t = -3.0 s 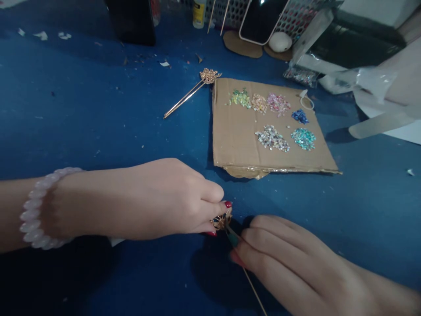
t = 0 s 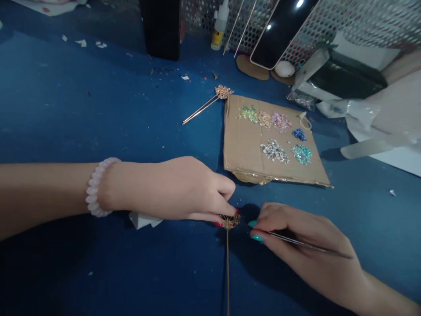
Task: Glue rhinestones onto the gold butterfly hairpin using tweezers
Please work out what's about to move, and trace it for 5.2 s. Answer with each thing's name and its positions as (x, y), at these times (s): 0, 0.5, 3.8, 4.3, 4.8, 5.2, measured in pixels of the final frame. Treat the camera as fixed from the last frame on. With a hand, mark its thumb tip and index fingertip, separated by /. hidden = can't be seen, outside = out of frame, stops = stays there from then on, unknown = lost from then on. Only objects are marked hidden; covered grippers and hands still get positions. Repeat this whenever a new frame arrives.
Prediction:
curved metal tweezers: (294, 241) (296, 241) (292, 222) (300, 234) (284, 270) (305, 259)
right hand: (252, 231)/(254, 238) (253, 230)/(258, 240) (246, 216)/(252, 235) (253, 221)/(256, 237) (257, 236)/(263, 269) (255, 227)/(259, 254)

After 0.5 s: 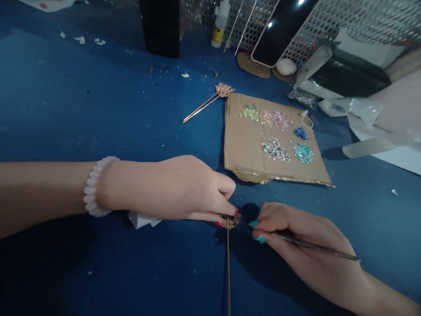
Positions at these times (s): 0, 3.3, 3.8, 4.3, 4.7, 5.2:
curved metal tweezers: (297, 241) (293, 222) (302, 234) (286, 270) (306, 260) (297, 231)
right hand: (254, 230)/(259, 240) (246, 216)/(252, 235) (254, 220)/(257, 237) (258, 236)/(263, 268) (255, 227)/(259, 254) (248, 218)/(255, 239)

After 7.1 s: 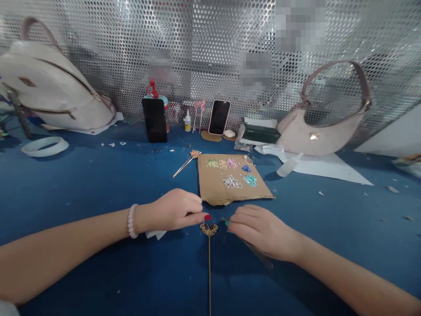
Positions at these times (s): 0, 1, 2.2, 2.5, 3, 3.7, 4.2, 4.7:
curved metal tweezers: (250, 246) (239, 229) stops
crumpled white tissue: (156, 234) (156, 234) (212, 220) (211, 225) (208, 222) (180, 217) (176, 257) (176, 257)
left hand: (208, 215)/(188, 222) (201, 214)/(213, 210) (200, 218)/(201, 222) (195, 219)/(199, 224) (196, 217)/(200, 222) (189, 202)/(178, 203) (195, 243)/(202, 222) (203, 298)/(208, 258)
right hand: (235, 228)/(229, 234) (289, 160)/(303, 149) (224, 303)/(213, 300) (224, 301)/(214, 299) (222, 301)/(215, 303) (265, 202)/(269, 192) (283, 156)/(287, 150) (282, 161)/(286, 155)

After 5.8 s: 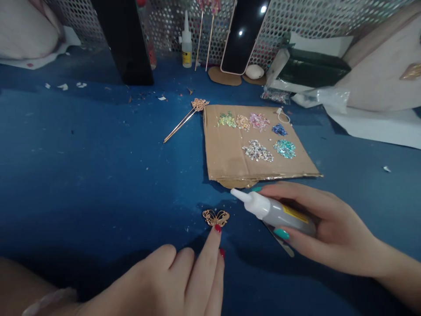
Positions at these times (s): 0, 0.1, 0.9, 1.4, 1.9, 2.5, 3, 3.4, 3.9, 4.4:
gold butterfly hairpin: (216, 221) (216, 221) (216, 221) (214, 219) (209, 220) (221, 230) (224, 236) (226, 239) (228, 243) (230, 245)
curved metal tweezers: (272, 232) (272, 232) (272, 232) (272, 232) (272, 232) (276, 236) (346, 279) (305, 248) stops
crumpled white tissue: (168, 271) (168, 271) (168, 271) (168, 271) (188, 271) (189, 277) (189, 281) (191, 282) stops
glue bottle with white nozzle: (276, 213) (277, 217) (293, 199) (299, 182) stops
left hand: (207, 293)/(219, 255) (209, 294)/(219, 254) (216, 273)/(231, 242) (208, 225)/(217, 212) (200, 222)/(210, 219) (219, 240)/(233, 239) (222, 253)/(230, 224) (221, 248)/(232, 229) (221, 252)/(233, 233) (225, 252)/(235, 235)
right hand: (276, 221)/(260, 196) (277, 224)/(259, 203) (287, 210)/(284, 187) (290, 191)/(296, 174) (326, 263)/(336, 268) (290, 235)/(255, 233) (309, 300)/(307, 294) (273, 257)/(270, 256) (275, 255)/(267, 253) (281, 255)/(274, 256)

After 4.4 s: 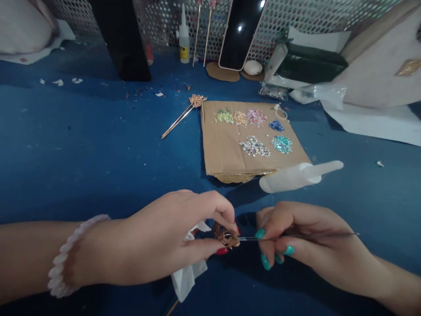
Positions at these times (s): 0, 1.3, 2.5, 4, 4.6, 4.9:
gold butterfly hairpin: (226, 237) (228, 238) (226, 235) (231, 245) (230, 247) (231, 249)
curved metal tweezers: (298, 235) (299, 237) (307, 241) (297, 226) (293, 228) (292, 228)
crumpled white tissue: (188, 274) (189, 276) (188, 274) (187, 282) stops
left hand: (221, 243)/(230, 227) (220, 242)/(234, 227) (218, 243)/(234, 228) (218, 247)/(240, 237) (221, 252)/(242, 240) (222, 254)/(242, 244)
right hand: (275, 244)/(268, 245) (284, 247)/(271, 246) (284, 259)/(279, 244) (267, 237)/(276, 239) (264, 238)/(273, 244) (265, 237)/(271, 248)

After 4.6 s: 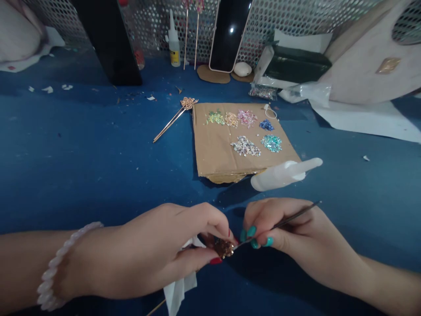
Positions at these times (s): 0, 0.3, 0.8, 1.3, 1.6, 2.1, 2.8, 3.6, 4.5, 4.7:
gold butterfly hairpin: (221, 247) (222, 248) (220, 243) (222, 246) (221, 247) (211, 245) (215, 252) (220, 264) (220, 272) (220, 273)
curved metal tweezers: (278, 225) (276, 225) (275, 229) (278, 224) (278, 225) (272, 223) (267, 225) (256, 226) (257, 230) (256, 231)
crumpled white tissue: (179, 286) (179, 286) (178, 285) (179, 284) (179, 285) (179, 281) (180, 283) (182, 295) (180, 301) (180, 302)
left hand: (213, 252)/(231, 239) (214, 254)/(232, 243) (211, 248)/(228, 242) (213, 252)/(227, 241) (213, 256)/(225, 246) (217, 255)/(216, 250) (221, 258)/(210, 235) (226, 273)/(219, 251) (227, 285)/(219, 259) (227, 284)/(220, 256)
right hand: (251, 236)/(259, 242) (253, 235)/(257, 245) (253, 246)/(258, 250) (250, 236)/(257, 240) (252, 239)/(258, 238) (248, 234)/(253, 231) (241, 238)/(242, 238) (241, 247)/(242, 244) (237, 250)/(246, 252) (237, 253)/(242, 251)

